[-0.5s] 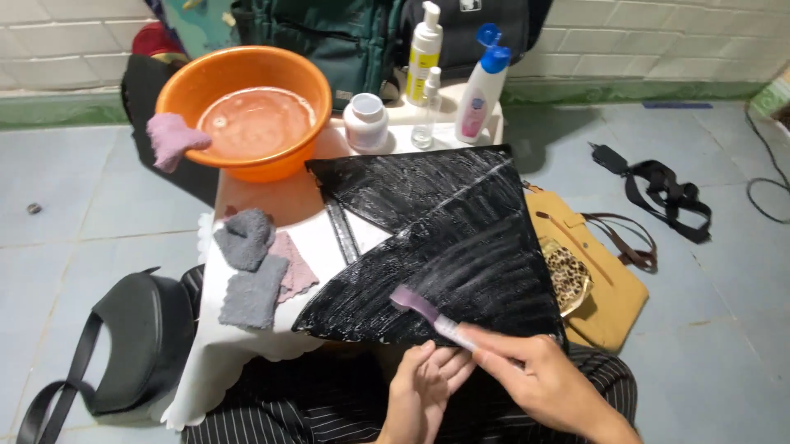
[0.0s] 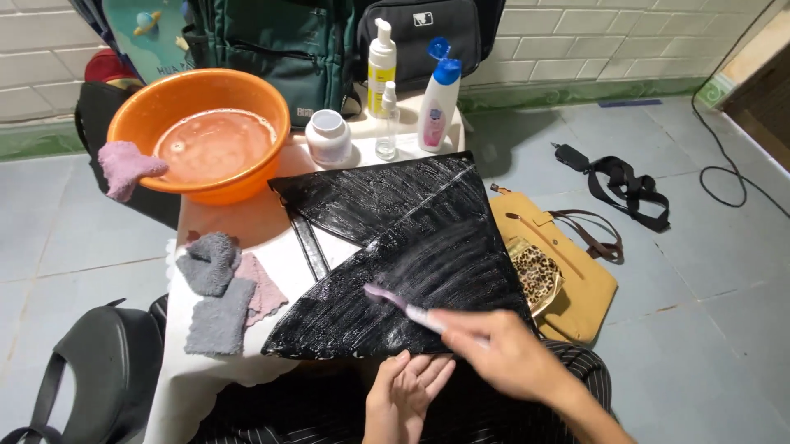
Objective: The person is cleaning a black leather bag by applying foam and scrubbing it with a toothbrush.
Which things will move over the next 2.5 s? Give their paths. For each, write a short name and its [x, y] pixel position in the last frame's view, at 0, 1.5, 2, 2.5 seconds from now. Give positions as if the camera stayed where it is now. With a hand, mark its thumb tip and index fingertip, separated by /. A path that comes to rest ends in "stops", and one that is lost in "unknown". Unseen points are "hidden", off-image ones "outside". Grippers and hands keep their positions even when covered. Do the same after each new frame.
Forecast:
purple and white toothbrush: [425, 318] [367, 338] [438, 325] [485, 323]
left hand: [400, 357]/[413, 363] [353, 366]/[381, 358] [353, 359]/[369, 378] [380, 358]/[394, 383]
right hand: [454, 341]/[433, 315] [410, 364]/[371, 337] [471, 365]/[445, 325] [512, 367]/[501, 328]

